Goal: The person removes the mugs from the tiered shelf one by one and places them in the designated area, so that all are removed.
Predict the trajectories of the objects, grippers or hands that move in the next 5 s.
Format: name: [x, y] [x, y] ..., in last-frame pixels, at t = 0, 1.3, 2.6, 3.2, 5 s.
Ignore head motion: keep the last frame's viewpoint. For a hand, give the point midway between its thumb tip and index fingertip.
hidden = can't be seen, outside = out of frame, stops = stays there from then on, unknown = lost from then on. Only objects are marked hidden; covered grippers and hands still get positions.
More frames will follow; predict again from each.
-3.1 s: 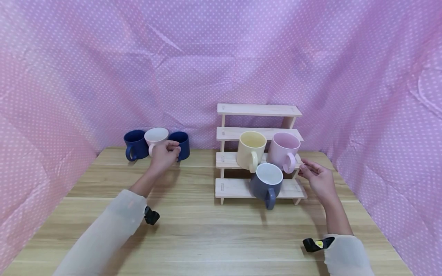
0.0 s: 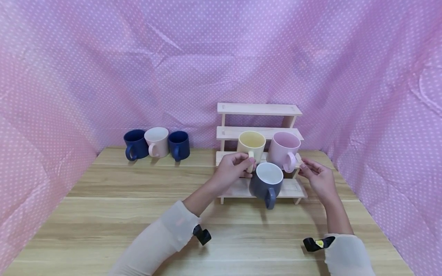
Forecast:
yellow mug: [251, 150] [232, 150] [169, 142] [144, 145] [117, 166]
left hand: [254, 162] [219, 158] [149, 151] [125, 155] [98, 178]

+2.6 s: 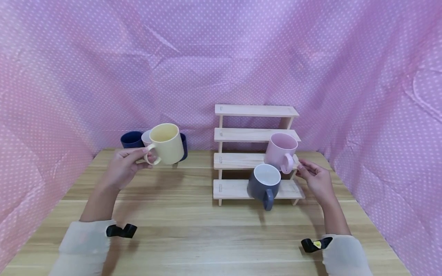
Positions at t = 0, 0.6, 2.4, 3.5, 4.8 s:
yellow mug: [166, 143] [142, 147] [114, 168] stops
left hand: [146, 153] [122, 157] [94, 180] [98, 184] [85, 150]

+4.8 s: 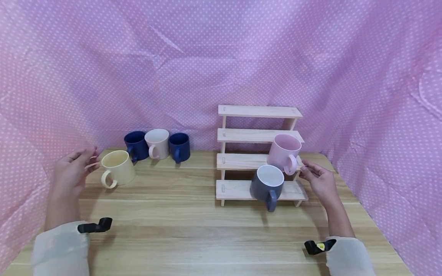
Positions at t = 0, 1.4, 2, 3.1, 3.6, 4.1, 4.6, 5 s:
left hand: [89, 149] [182, 145] [220, 155] [269, 163] [283, 168] [291, 169] [295, 171] [297, 170]

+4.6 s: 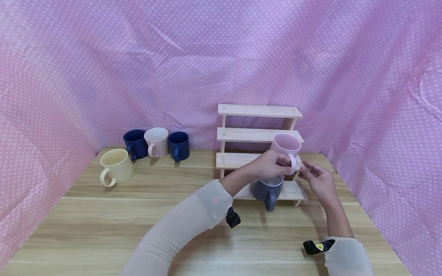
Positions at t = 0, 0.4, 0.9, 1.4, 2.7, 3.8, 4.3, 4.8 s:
pink mug: [285, 152] [285, 152] [285, 152] [285, 152] [281, 135] [220, 127] [191, 131] [171, 139]
left hand: [295, 171] [297, 170] [296, 163] [295, 159] [281, 142] [212, 136] [181, 139] [160, 148]

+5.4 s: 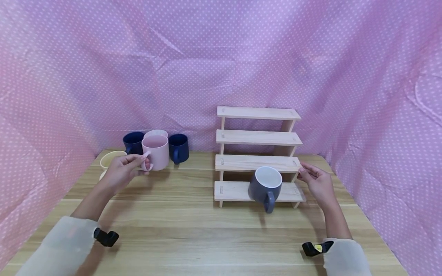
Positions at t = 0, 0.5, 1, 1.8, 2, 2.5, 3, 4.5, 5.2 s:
pink mug: [156, 153] [154, 161] [148, 168] [142, 169] stops
left hand: [143, 161] [141, 168] [133, 175] [126, 179] [126, 179] [128, 181] [129, 181] [145, 162] [181, 167]

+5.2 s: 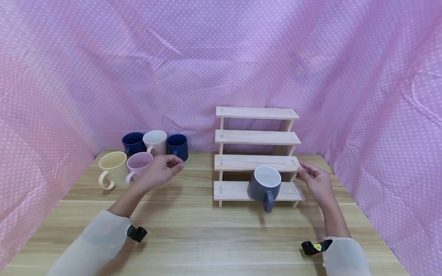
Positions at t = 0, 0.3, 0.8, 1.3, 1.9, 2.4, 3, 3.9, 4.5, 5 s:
gray mug with white interior: [264, 186] [264, 186] [264, 186] [264, 186] [264, 186] [265, 185] [265, 185] [264, 185] [260, 186] [249, 179]
left hand: [181, 167] [198, 174] [224, 187] [248, 202] [264, 211] [267, 211] [265, 204] [260, 199] [251, 198] [237, 193]

